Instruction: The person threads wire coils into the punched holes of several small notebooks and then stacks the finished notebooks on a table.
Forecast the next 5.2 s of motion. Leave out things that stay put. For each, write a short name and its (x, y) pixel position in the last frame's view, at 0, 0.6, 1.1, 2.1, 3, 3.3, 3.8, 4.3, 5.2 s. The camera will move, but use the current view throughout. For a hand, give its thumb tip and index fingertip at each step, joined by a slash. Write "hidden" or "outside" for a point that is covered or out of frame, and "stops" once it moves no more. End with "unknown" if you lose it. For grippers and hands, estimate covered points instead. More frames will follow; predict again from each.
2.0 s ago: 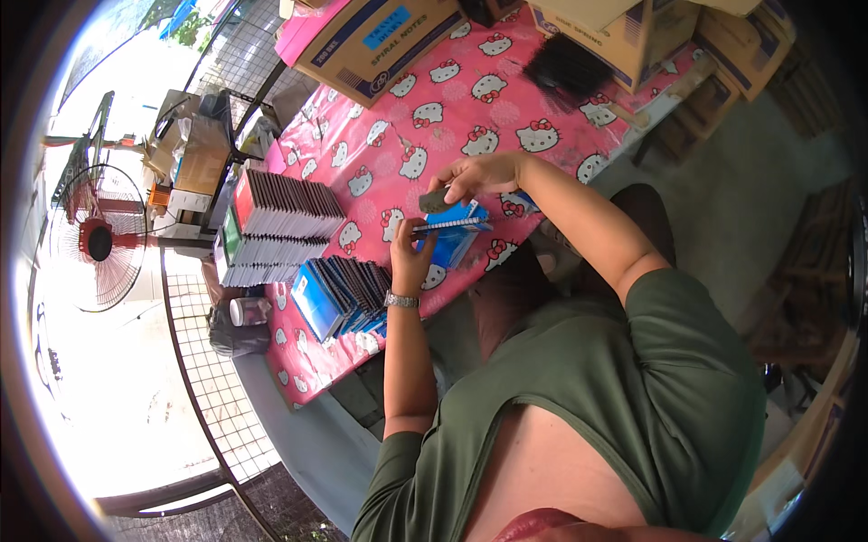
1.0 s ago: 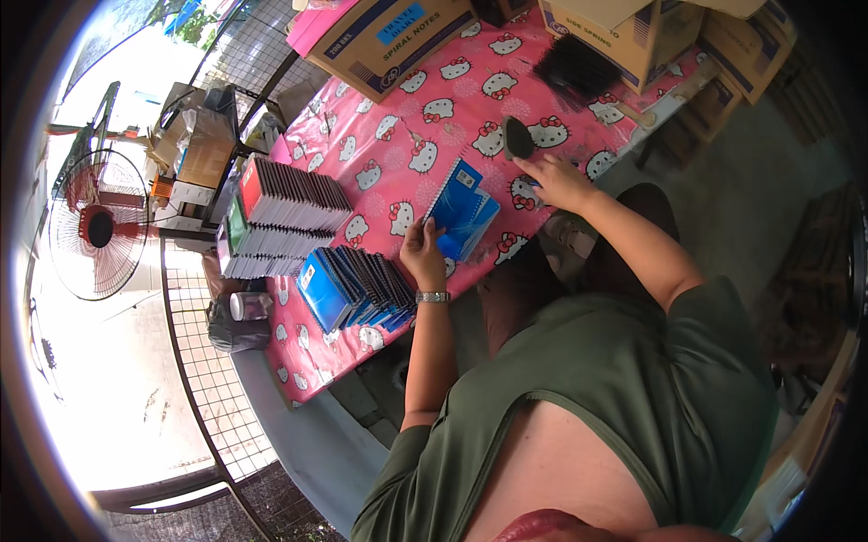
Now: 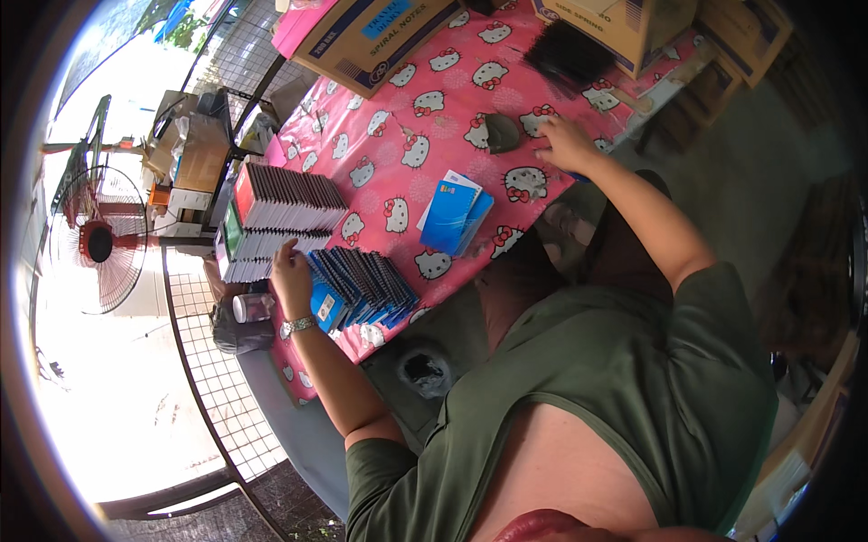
dark green rubber pad: (500, 131) (500, 131) (500, 131) (500, 131) (475, 178) (473, 181) (458, 185) (446, 180) (527, 112)
blue-handled pliers: (575, 173) (575, 173) (575, 173) (575, 173) (575, 173) (575, 173) (575, 173) (575, 173) (464, 209)
small blue spiral notebook: (323, 301) (321, 282) stops
small blue spiral notebook: (449, 215) (470, 196) (463, 191) (457, 199) (471, 201) (464, 205) (462, 204) (466, 203) (457, 185)
black wire coil: hidden (549, 78) (495, 158) (470, 193) (473, 202) (466, 202) (462, 201) (466, 200) (446, 178)
left hand: (297, 258)/(297, 242) (489, 230)/(478, 211) (467, 196)/(457, 187) (475, 199)/(463, 188) (470, 211)/(456, 201) (453, 212)/(443, 201) (448, 213)/(440, 202) (454, 207)/(444, 194) (436, 207)/(433, 200)
right hand: (543, 149)/(543, 133) (563, 81)/(557, 71) (506, 167)/(492, 151) (485, 189)/(468, 177) (483, 183)/(462, 188) (483, 183)/(458, 186) (470, 191)/(457, 189) (459, 188)/(448, 191) (477, 229)/(463, 196)

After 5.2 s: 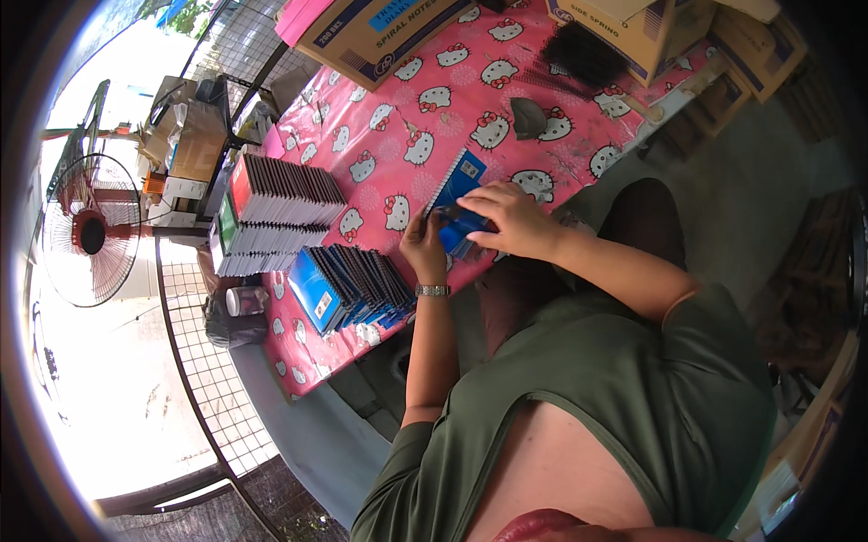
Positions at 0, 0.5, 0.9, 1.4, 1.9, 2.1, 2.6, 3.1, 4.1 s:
blue-handled pliers: (464, 217) (458, 224) (536, 166) (558, 147) stops
small blue spiral notebook: (456, 190) (459, 187) (443, 183) (314, 288) hidden hidden hidden hidden hidden
bunch of blue spiral notebooks: hidden hidden hidden (329, 286) (327, 280) (325, 286) (303, 261) (439, 174) (456, 199)
black wire coil: (443, 182) (442, 180) (419, 183) hidden hidden hidden hidden hidden hidden
left hand: (433, 211)/(430, 204) (436, 215)/(430, 204) (437, 214)/(429, 210) (398, 308)/(394, 298) (286, 274)/(315, 264) (291, 275)/(312, 269) (289, 248)/(286, 238) (463, 195)/(390, 166) (484, 224)/(432, 202)
right hand: (475, 236)/(462, 202) (463, 241)/(454, 215) (523, 172)/(522, 149) (483, 205)/(467, 182) (326, 256)/(343, 245) (318, 285)/(338, 275) (306, 266)/(318, 214) (481, 209)/(433, 122) (485, 222)/(429, 140)

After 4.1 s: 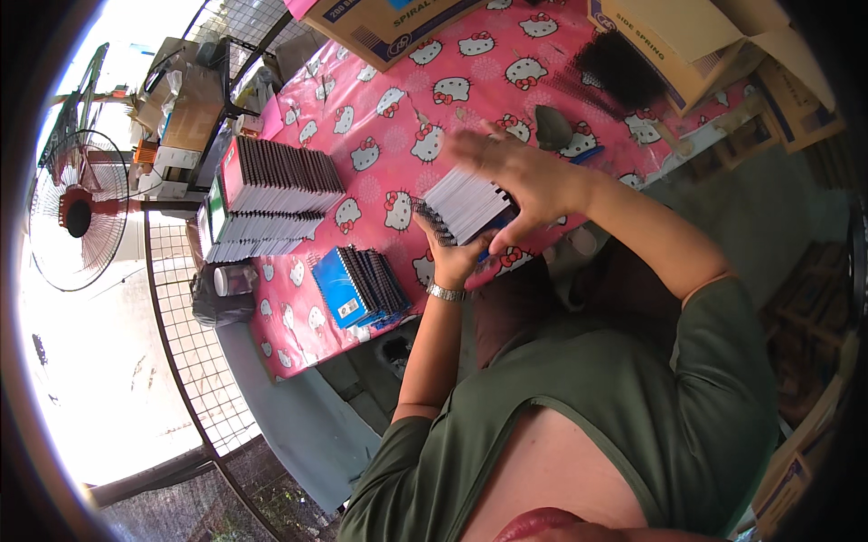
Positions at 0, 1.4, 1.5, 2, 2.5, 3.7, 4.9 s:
bunch of blue spiral notebooks: (465, 207) (390, 159) (393, 160) (404, 149) (393, 172) stops
bunch of blue spiral notebooks: (349, 286) (349, 286) (349, 286) (349, 286) (347, 284) (467, 204) (359, 144)
left hand: (491, 236)/(438, 203) (373, 145)/(382, 148) (377, 143)/(387, 147) (332, 131)/(325, 129) (323, 271)/(332, 269) (488, 226)/(438, 195) (339, 131)/(355, 150)
right hand: (496, 246)/(446, 150) (366, 144)/(393, 149) (369, 145)/(393, 145) (386, 126)/(418, 105) (353, 287)/(373, 286) (493, 254)/(471, 157) (348, 135)/(386, 122)

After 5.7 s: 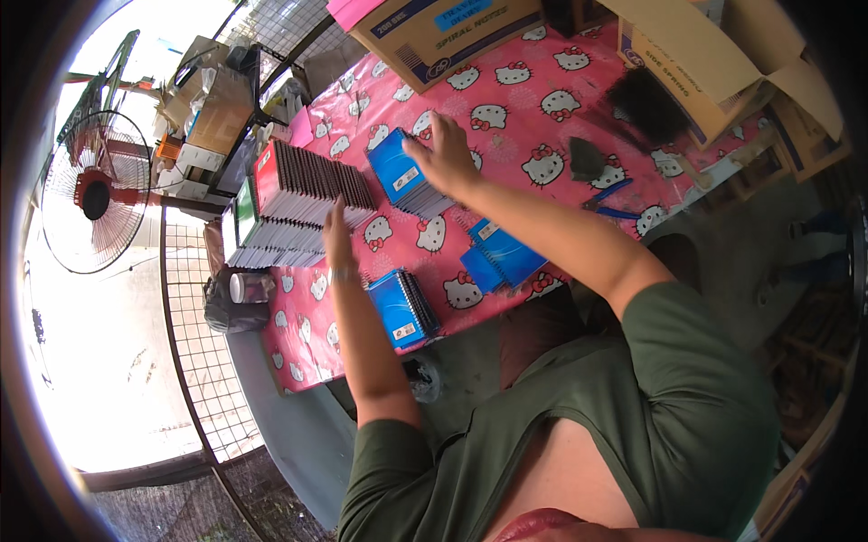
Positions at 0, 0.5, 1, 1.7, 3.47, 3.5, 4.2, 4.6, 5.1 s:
bunch of blue spiral notebooks: (401, 309) (411, 324) (503, 241) (509, 237) (398, 161) stops
thin blue unbound notebook: (507, 251) (507, 251) (507, 251) hidden (453, 248) (444, 255) (412, 295) stops
black wire coil: hidden hidden hidden hidden hidden hidden (556, 212) (511, 226) (513, 233)
left hand: (340, 201)/(343, 202) (381, 304)/(394, 300) (477, 260)/(448, 218) (512, 267)/(472, 230) (419, 254)/(416, 249) (409, 261)/(406, 256) (498, 276)/(506, 257) (491, 237)/(486, 228) (508, 251)/(505, 237)
right hand: (405, 144)/(428, 113) (407, 316)/(419, 308) (515, 272)/(481, 177) (522, 280)/(494, 194) (605, 131)/(603, 123) (607, 131)/(605, 124) (556, 221)/(547, 209) (521, 226)/(509, 217) (526, 247)/(513, 222)

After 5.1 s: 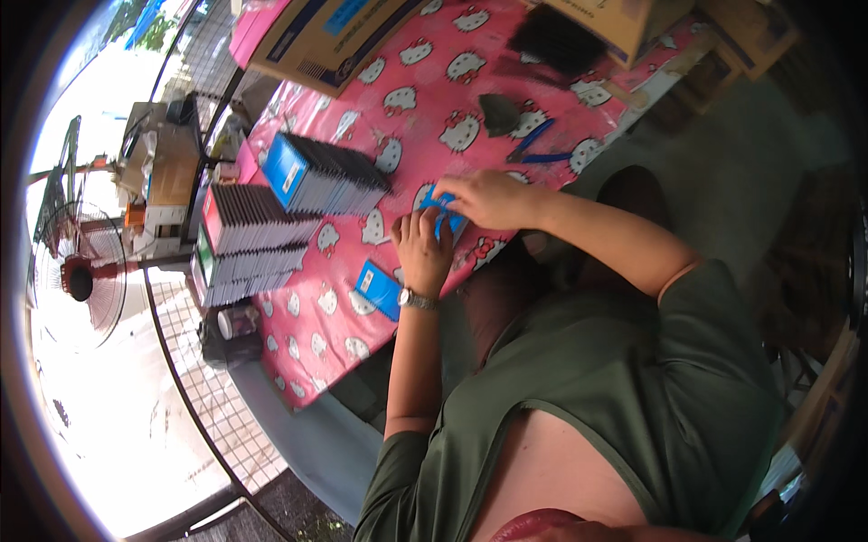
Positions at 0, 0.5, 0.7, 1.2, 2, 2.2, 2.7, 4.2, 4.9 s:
dark green rubber pad: (499, 114) (482, 131) (424, 223) (444, 217) (438, 216) (420, 217) (410, 220) (468, 129) (468, 129)
blue-handled pliers: (532, 148) (532, 148) (532, 148) (532, 148) (532, 148) (532, 148) (532, 148) (406, 259) (508, 181)
small blue spiral notebook: (437, 210) (420, 228) (432, 232) (431, 237) (430, 236) (428, 232) (426, 234) (413, 218) (358, 292)
black wire coil: (441, 203) (446, 224) (448, 231) (442, 229) (430, 225) (421, 228) (422, 230) (403, 210) (366, 291)
left hand: (444, 221)/(436, 209) (427, 224)/(415, 215) (430, 230)/(418, 223) (441, 234)/(426, 225) (435, 237)/(413, 222) (420, 236)/(406, 225) (420, 238)/(406, 229) (401, 238)/(394, 229) (347, 300)/(348, 292)
right hand: (457, 214)/(438, 192) (490, 145)/(476, 126) (435, 220)/(426, 217) (455, 225)/(451, 211) (442, 226)/(431, 220) (427, 218)/(414, 220) (422, 228)/(415, 223) (436, 264)/(415, 235) (527, 189)/(518, 168)

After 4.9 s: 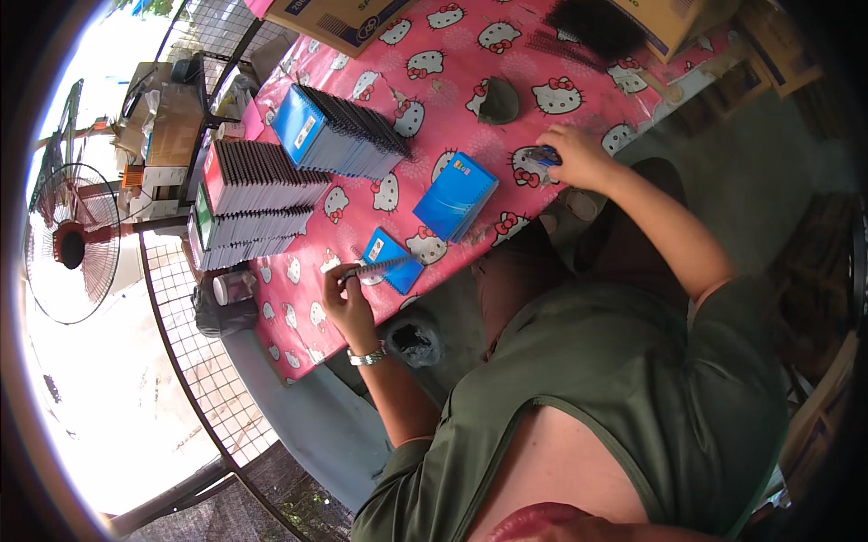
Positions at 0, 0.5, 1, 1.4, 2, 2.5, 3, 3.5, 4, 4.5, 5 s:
dark green rubber pad: (499, 100) (499, 100) (499, 100) (499, 100) (499, 100) (466, 179) (457, 178) (448, 179) (506, 105) stops
blue-handled pliers: (542, 157) (564, 141) (564, 141) (564, 141) (564, 141) (564, 141) (564, 141) (564, 141) (564, 141) (483, 216) (432, 217)
small blue spiral notebook: (454, 196) (453, 187) (450, 198) (452, 199) (454, 195) (451, 208) (451, 202) (449, 203) (441, 189) (442, 178) (444, 173)
black wire coil: (376, 266) (400, 239) (400, 239) (400, 239) (400, 239) (400, 239) hidden hidden hidden hidden hidden
black wire coil: hidden (560, 41) (467, 170) (468, 189) (465, 185) (460, 201) (453, 197) (450, 197) (438, 183) (427, 170) (433, 171)
left hand: (352, 275)/(353, 266) (477, 211)/(467, 193) (451, 204)/(446, 191) (456, 202)/(450, 191) (464, 201)/(457, 185) (458, 209)/(443, 192) (431, 213)/(419, 201) (430, 209)/(421, 196) (423, 204)/(416, 196) (415, 199)/(411, 196) (420, 212)/(417, 200)
right hand: (549, 169)/(541, 146) (570, 47)/(572, 39) (479, 172)/(462, 163) (486, 183)/(476, 182) (471, 184)/(466, 167) (484, 196)/(456, 184) (475, 191)/(445, 182) (468, 195)/(441, 188) (505, 118)/(497, 83) (495, 230)/(479, 194) (454, 226)/(431, 203)

